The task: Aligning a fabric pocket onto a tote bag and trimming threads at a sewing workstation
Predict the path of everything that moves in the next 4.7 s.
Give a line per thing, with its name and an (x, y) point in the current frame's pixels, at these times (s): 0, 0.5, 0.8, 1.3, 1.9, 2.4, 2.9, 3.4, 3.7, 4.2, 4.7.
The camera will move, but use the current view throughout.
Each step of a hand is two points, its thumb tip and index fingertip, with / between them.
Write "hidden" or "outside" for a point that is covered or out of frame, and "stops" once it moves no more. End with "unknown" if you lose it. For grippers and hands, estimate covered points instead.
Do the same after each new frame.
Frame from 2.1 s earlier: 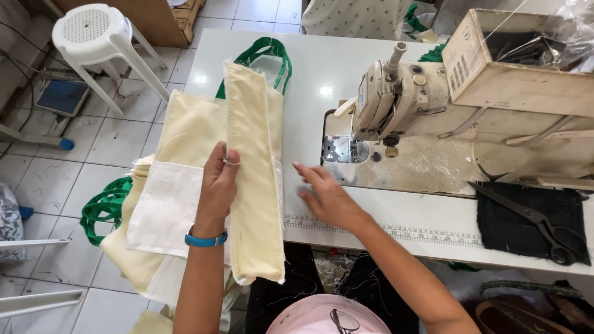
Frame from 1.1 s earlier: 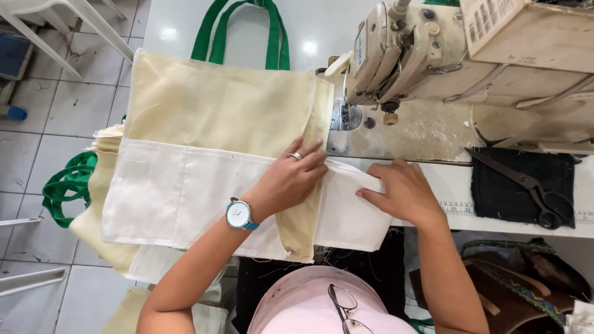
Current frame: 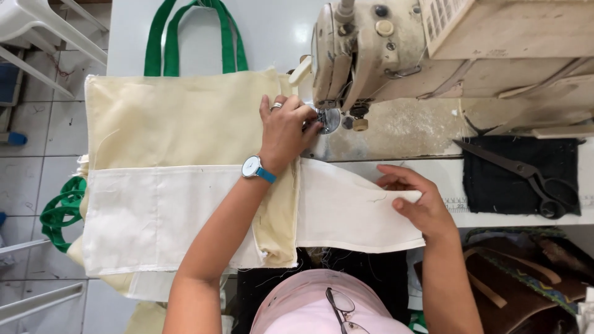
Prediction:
left hand: (318, 125)/(312, 119) (314, 122)/(311, 125) (313, 117)/(311, 116) (311, 106)/(305, 105) (298, 191)/(290, 177) (317, 216)/(309, 216) (293, 195)/(294, 171) (294, 196)/(288, 181) (292, 197)/(284, 188) (272, 167)/(277, 150) (283, 187)/(276, 208)
right hand: (392, 201)/(383, 169) (377, 191)/(376, 175) (384, 186)/(383, 185) (423, 233)/(424, 227) (398, 203)/(413, 198) (424, 206)/(415, 201) (410, 194)/(386, 195) (360, 186)/(346, 177) (348, 193)/(338, 179) (280, 212)/(281, 183) (278, 211)/(282, 178)

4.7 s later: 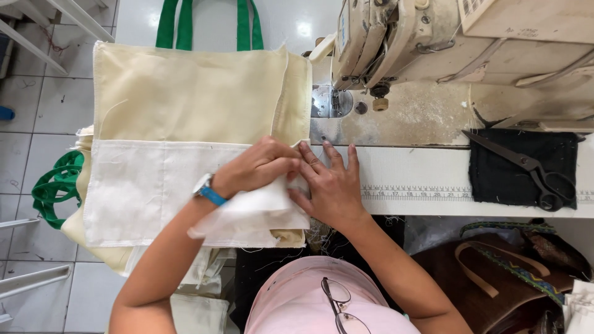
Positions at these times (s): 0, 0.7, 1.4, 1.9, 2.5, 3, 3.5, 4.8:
cream tote bag with white pockets and green handles: (200, 144) (201, 143) (230, 117) (230, 109) (230, 100) stops
left hand: (299, 161)/(291, 183) (286, 162)/(300, 145) (318, 128)/(329, 108) (314, 124)/(328, 106) (310, 112)/(325, 104) (311, 113)/(324, 105) (317, 117)/(328, 103) (317, 145)/(302, 145)
right hand: (288, 189)/(294, 156) (289, 195)/(297, 160) (320, 155)/(329, 124) (351, 151)/(350, 129) (554, 123)/(559, 114) (536, 134)/(534, 126) (376, 187)/(374, 171) (337, 194)/(335, 190)

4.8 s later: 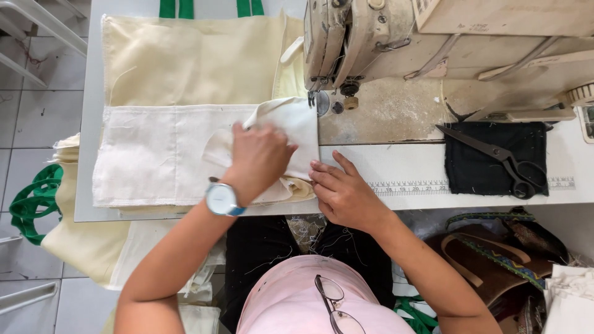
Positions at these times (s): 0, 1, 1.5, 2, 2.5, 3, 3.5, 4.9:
cream tote bag with white pockets and green handles: (209, 107) (202, 97) (203, 79) (200, 66) (203, 60) (200, 52) (198, 46) (191, 37)
left hand: (294, 146)/(280, 147) (309, 151)/(318, 124) (302, 133)/(302, 91) (299, 103)/(298, 85) (303, 146)/(307, 133) (298, 125)/(304, 113) (295, 120)/(298, 112) (300, 106)/(295, 95)
right hand: (315, 193)/(313, 189) (314, 182)/(313, 180) (313, 160)/(312, 157) (313, 142)/(309, 137) (310, 147)/(310, 138) (319, 132)/(312, 121) (514, 113)/(519, 106) unknown

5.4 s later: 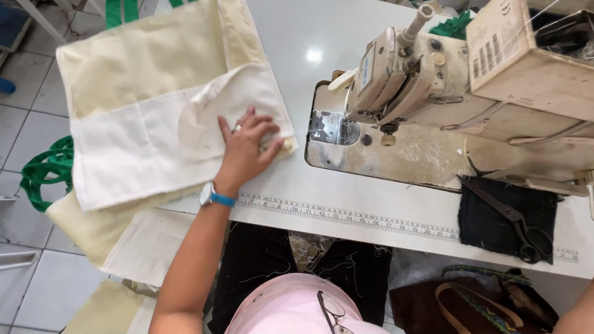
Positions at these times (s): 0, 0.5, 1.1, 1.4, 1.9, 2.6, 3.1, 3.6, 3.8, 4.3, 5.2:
cream tote bag with white pockets and green handles: (175, 97) (169, 137) (172, 138) (170, 136) (170, 138) (172, 136) (177, 168) stops
large black scissors: (514, 216) (510, 226) (513, 227) (476, 237) (344, 213) (338, 223) (346, 232) (332, 243) (324, 240) (317, 225) (300, 224)
left hand: (282, 141)/(280, 131) (295, 160)/(280, 165) (301, 157)/(296, 158) (299, 153)/(296, 155) (303, 159)/(299, 157) (291, 162)/(292, 160) (291, 208)/(297, 207) (276, 150)/(280, 157) (276, 151)/(279, 155) (276, 155)/(286, 147) (267, 154)/(276, 155)

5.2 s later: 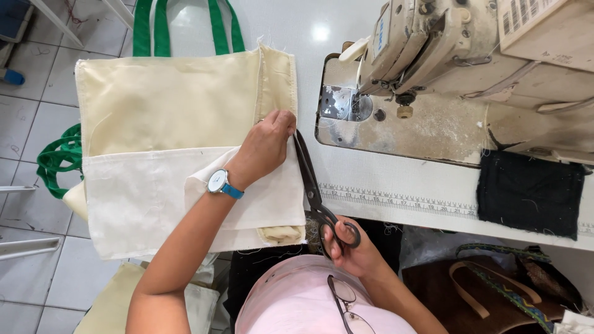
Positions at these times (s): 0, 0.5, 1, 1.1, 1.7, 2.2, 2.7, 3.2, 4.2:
cream tote bag with white pockets and green handles: (191, 148) (188, 148) (185, 106) (188, 105) (189, 106) (189, 106) (187, 104) (180, 112) (186, 85)
large black scissors: (316, 200) (450, 204) (522, 176) (521, 175) (525, 179) stops
left hand: (279, 131)/(288, 132) (234, 161)/(236, 154) (232, 95)/(223, 76) (268, 94)/(269, 88) (350, 115)/(347, 114) (345, 104)/(340, 105) (212, 148)/(192, 122) (288, 182)/(290, 161) (242, 153)/(240, 151)
right hand: (336, 226)/(327, 240) (461, 251)/(453, 237) (537, 210)/(542, 197) (527, 198)/(528, 190) (455, 181)/(454, 179) (455, 182)/(454, 181) (438, 187)/(437, 183) (361, 209)/(345, 181) (256, 205)/(250, 179)

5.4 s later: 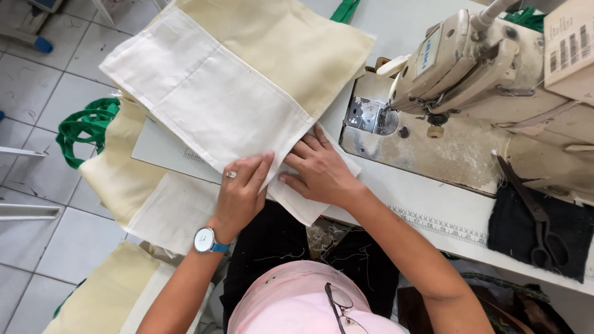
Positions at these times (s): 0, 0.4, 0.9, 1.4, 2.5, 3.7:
cream tote bag with white pockets and green handles: (239, 74) (257, 74) (265, 72) (268, 75) (266, 85) (269, 84)
left hand: (268, 171)/(274, 154) (288, 181)/(297, 173) (280, 180)/(294, 168) (284, 184)/(291, 174) (352, 211)/(341, 176) (329, 172)/(324, 166)
right hand: (276, 182)/(282, 158) (273, 173)/(272, 156) (290, 188)/(299, 175) (307, 187)/(307, 166) (340, 130)/(337, 134) (336, 160)/(332, 153)

